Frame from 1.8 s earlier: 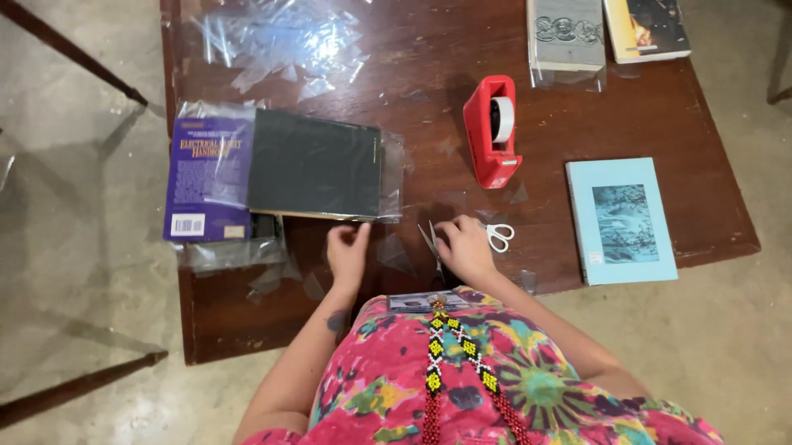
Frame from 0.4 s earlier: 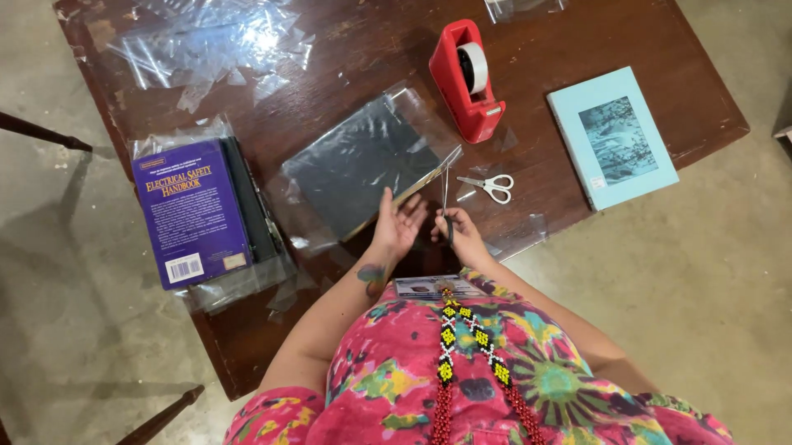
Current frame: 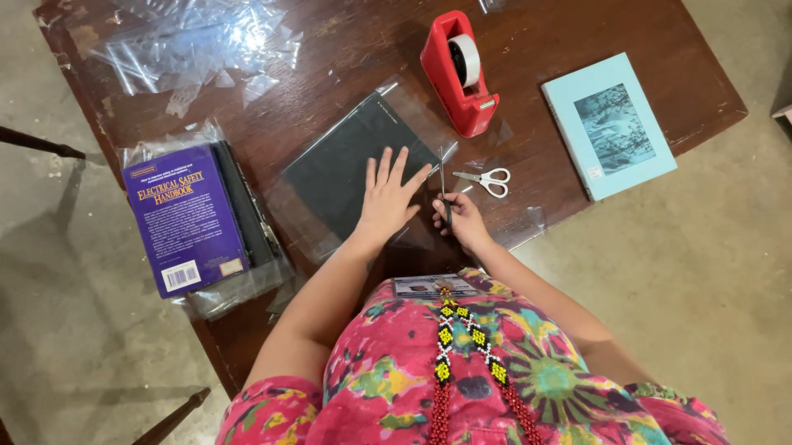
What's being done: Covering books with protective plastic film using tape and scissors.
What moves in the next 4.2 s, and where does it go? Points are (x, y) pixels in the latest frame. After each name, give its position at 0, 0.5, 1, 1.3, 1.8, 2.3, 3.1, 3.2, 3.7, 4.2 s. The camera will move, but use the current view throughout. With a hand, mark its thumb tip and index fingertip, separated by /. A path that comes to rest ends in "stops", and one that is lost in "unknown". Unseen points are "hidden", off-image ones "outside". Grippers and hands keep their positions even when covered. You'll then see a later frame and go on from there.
black hardcover book in clear plastic film: (361, 167) (363, 166) (368, 166) (369, 167) (368, 169) (367, 167) (389, 205) (390, 203) (376, 215) (379, 224)
black-handled scissors: (444, 204) (448, 194) (448, 195) (449, 190) (449, 185) (454, 203) (452, 194) (451, 193) (469, 146) (456, 140)
left hand: (416, 205)/(428, 165) (404, 194)/(431, 171) (407, 196)/(434, 172) (408, 196)/(436, 173) (410, 198)/(436, 174) (421, 196)/(425, 158) (357, 183)/(342, 189) (367, 186)/(363, 187) (338, 230)/(340, 199) (339, 232)/(340, 203)
right hand: (437, 202)/(438, 199) (441, 196)/(441, 193) (437, 198)/(442, 194) (439, 191)/(443, 188) (438, 186)/(445, 184) (445, 207)/(448, 208) (439, 211)/(448, 201) (438, 213)/(446, 200) (460, 159)/(458, 146) (437, 167)/(446, 145)

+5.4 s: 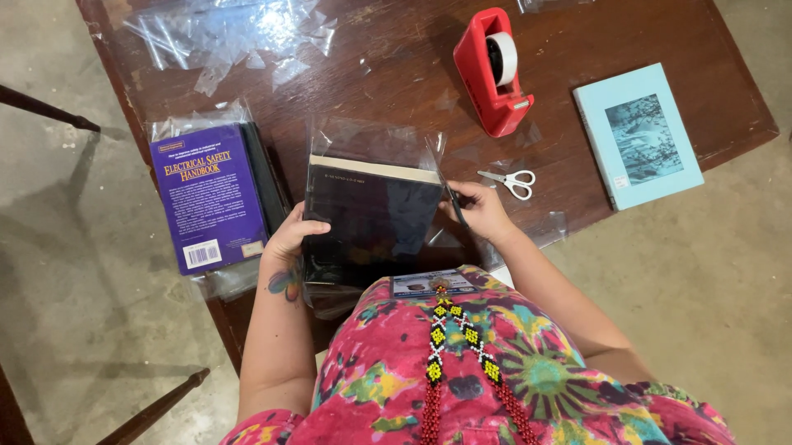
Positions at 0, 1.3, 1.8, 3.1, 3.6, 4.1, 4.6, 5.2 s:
black hardcover book in clear plastic film: (370, 222) (371, 225) (372, 215) (406, 197) (398, 181) (383, 190) (393, 221) (392, 222)
black-handled scissors: (448, 192) (444, 186) (448, 185) (469, 209) (497, 212) (460, 197) (484, 183) (478, 193)
left hand: (326, 226)/(337, 204) (327, 232)/(341, 213) (330, 220)/(341, 198) (334, 202)/(360, 204) (365, 224)/(366, 201) (349, 210)/(349, 186) (356, 232)/(358, 206) (357, 231)/(357, 205)
right hand: (442, 208)/(440, 185) (438, 198)/(435, 180) (449, 188)/(432, 183) (456, 232)/(449, 207) (478, 212)/(497, 191) (434, 214)/(430, 197) (473, 200)/(469, 179) (465, 204)/(466, 190)

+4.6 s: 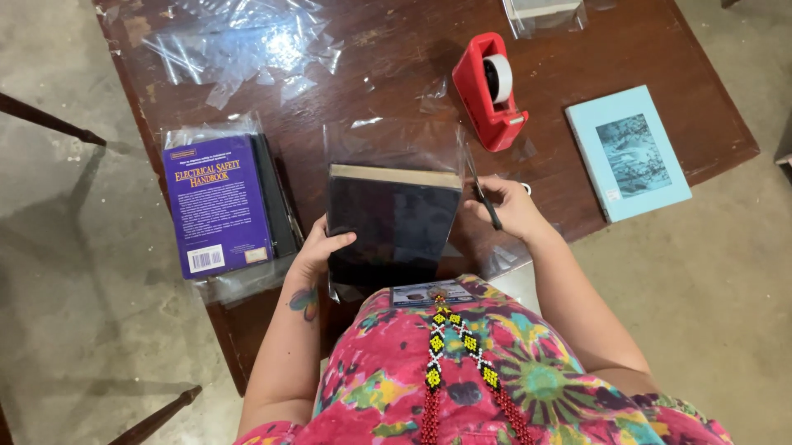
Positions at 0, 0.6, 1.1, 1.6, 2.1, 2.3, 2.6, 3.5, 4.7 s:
black-handled scissors: (480, 189) (474, 199) (472, 203) (471, 197) (478, 187) (483, 209) (476, 219) (470, 212) (461, 210)
left hand: (354, 237)/(356, 211) (355, 237)/(356, 211) (355, 237)/(357, 212) (357, 239)/(361, 214) (356, 240)/(360, 214) (353, 237)/(356, 213) (355, 236)/(359, 212) (354, 239)/(358, 215) (364, 206)/(369, 196)
right hand: (469, 205)/(465, 185) (461, 210)/(462, 196) (460, 210)/(459, 196) (462, 204)/(463, 191) (463, 196)/(466, 186) (470, 220)/(471, 205) (464, 229)/(469, 214) (452, 227)/(461, 213) (451, 216)/(445, 213)

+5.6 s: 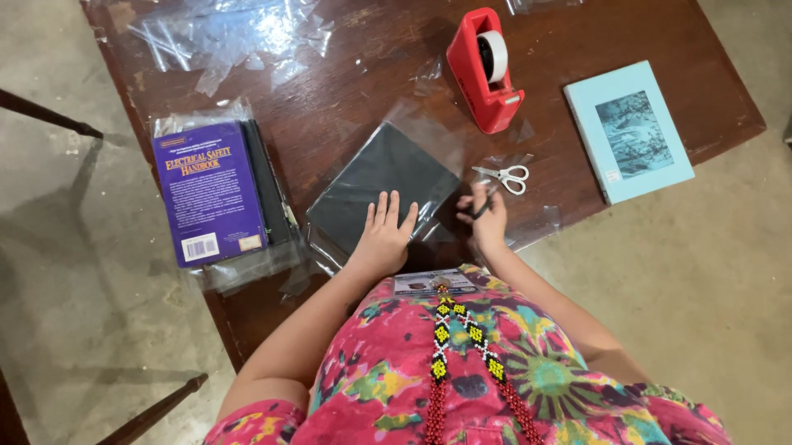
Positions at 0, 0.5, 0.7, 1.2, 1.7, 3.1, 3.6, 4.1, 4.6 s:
black hardcover book in clear plastic film: (381, 194) (393, 210) (377, 195) (375, 198) (374, 206) (381, 189) (375, 193) stops
black-handled scissors: (488, 198) (476, 200) (440, 203) (413, 171) (400, 161) (473, 197) (447, 204) stops
left hand: (400, 243)/(413, 204) (365, 163)/(367, 159) (375, 124)/(365, 117) (401, 106)/(396, 104) (403, 112)/(395, 112) (408, 104)/(394, 101) (412, 100)/(399, 99) (409, 97)/(395, 98) (429, 124)/(391, 106)
right hand: (480, 185)/(475, 188) (462, 196)/(462, 187) (430, 194)/(446, 181) (409, 172)/(434, 156) (406, 160)/(433, 147) (467, 182)/(472, 175) (423, 149)/(430, 146) (437, 154)/(445, 153) (406, 163)/(408, 155)

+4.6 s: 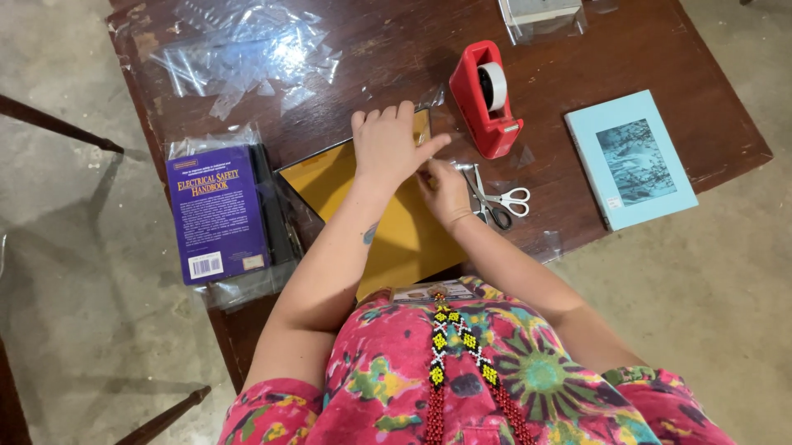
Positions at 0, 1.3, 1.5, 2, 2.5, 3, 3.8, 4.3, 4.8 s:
black hardcover book in clear plastic film: (390, 208) (391, 207) (390, 206) (393, 206) (395, 206) (395, 206) (392, 196) (408, 191) (426, 198)
black-handled scissors: (485, 203) (485, 203) (485, 203) (485, 203) (485, 203) (485, 203) (481, 205) (505, 203) (352, 213)
strip of clear tape: hidden hidden (497, 133) (496, 154) (433, 124) (435, 124) hidden hidden hidden
left hand: (442, 138)/(406, 121) (398, 136)/(409, 117) (398, 134)/(408, 119) (403, 133)/(412, 118) (412, 132)/(416, 120) (412, 133)/(416, 117) (294, 159)/(288, 147) (314, 153)/(316, 147) (332, 157)/(335, 143)
right hand: (418, 176)/(421, 168) (510, 118)/(507, 133) (504, 137)/(503, 149) (500, 149)/(496, 164) (428, 130)/(434, 130) (423, 136)/(450, 118) (489, 208)/(501, 198) (510, 220)/(517, 201) (370, 227)/(367, 211)

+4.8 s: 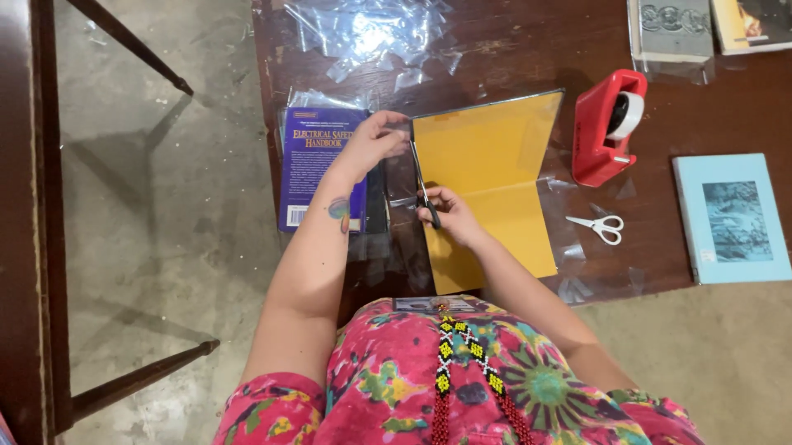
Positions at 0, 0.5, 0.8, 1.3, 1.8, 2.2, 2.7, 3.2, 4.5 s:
black hardcover book in clear plastic film: (485, 193) (488, 195) (488, 194) (488, 190) (485, 179) (488, 176) (493, 187) (497, 179) (483, 180)
black-handled scissors: (423, 192) (418, 181) (420, 180) (431, 187) (506, 232) (519, 231) stops
left hand: (401, 135)/(405, 121) (404, 139)/(411, 132) (405, 138)/(411, 131) (402, 139)/(412, 125) (416, 142)/(414, 123) (415, 163)/(420, 140) (420, 180)/(423, 168) (442, 197)/(412, 158) (421, 146)/(420, 133)
right hand: (421, 212)/(420, 195) (413, 199)/(416, 179) (414, 198)/(417, 177) (425, 204)/(430, 178) (509, 257)/(522, 227) (438, 209)/(441, 196) (431, 189)/(434, 182) (427, 167)/(433, 165) (442, 145)/(445, 144)

